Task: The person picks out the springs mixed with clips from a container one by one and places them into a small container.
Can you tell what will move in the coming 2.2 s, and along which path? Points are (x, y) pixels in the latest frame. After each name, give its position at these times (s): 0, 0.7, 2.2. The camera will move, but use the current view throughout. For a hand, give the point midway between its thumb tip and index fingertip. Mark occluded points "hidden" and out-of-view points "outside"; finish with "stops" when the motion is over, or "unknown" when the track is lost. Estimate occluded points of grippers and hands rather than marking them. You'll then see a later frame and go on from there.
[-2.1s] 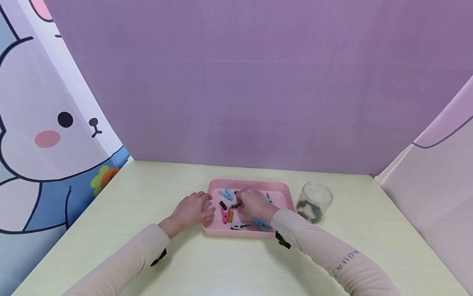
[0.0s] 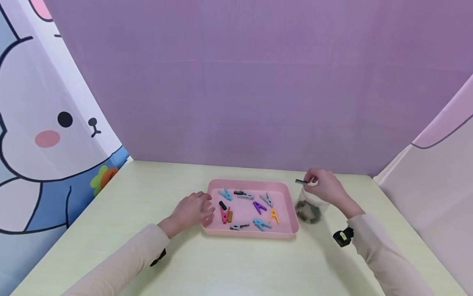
black spring: (301, 182) (310, 191) hidden
right hand: (304, 185) (313, 192) (305, 188)

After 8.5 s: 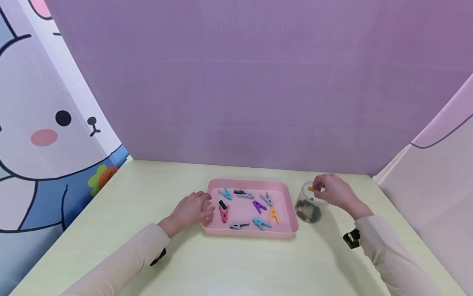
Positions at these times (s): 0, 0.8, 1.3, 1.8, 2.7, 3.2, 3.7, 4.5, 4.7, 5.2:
yellow spring: (313, 189) (305, 209) stops
right hand: (314, 192) (313, 194) (312, 192) (304, 186) (260, 198) (239, 200) (225, 199) (220, 204) stops

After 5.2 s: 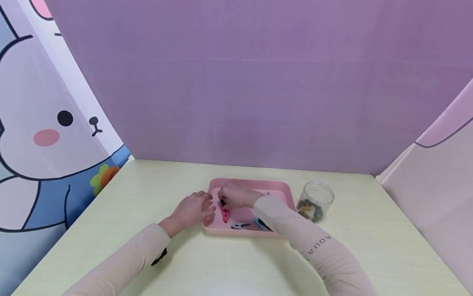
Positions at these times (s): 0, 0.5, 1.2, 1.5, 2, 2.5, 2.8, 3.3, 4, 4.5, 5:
short black spring: (222, 202) (225, 199) (244, 198) (256, 196) (277, 191) (296, 186) (305, 186) (313, 188) hidden hidden hidden
right hand: (220, 206) (222, 206) (242, 202) (254, 201) (275, 195) (294, 188) (303, 188) (313, 191) (313, 194) (313, 193) (309, 186)

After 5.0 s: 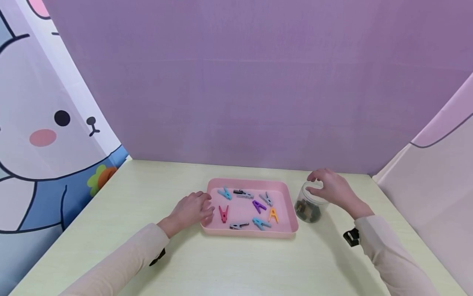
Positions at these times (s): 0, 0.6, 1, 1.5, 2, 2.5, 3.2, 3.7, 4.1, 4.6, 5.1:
right hand: (307, 186) (282, 188) (265, 193) (247, 194) (236, 192) (232, 192) (231, 193) (232, 194) (232, 194) (229, 190) (235, 187)

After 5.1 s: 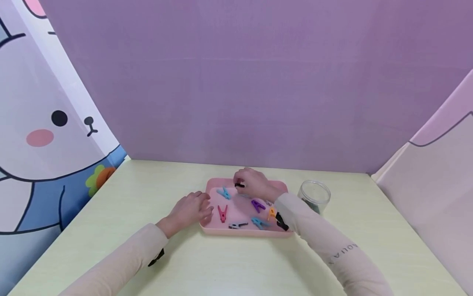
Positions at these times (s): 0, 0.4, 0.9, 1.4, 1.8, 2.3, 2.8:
black spring: (239, 185) (254, 184) (279, 183) (298, 180) (308, 181) (309, 187) hidden
right hand: (234, 187) (249, 186) (274, 186) (296, 181) (307, 183) (308, 189) (307, 190)

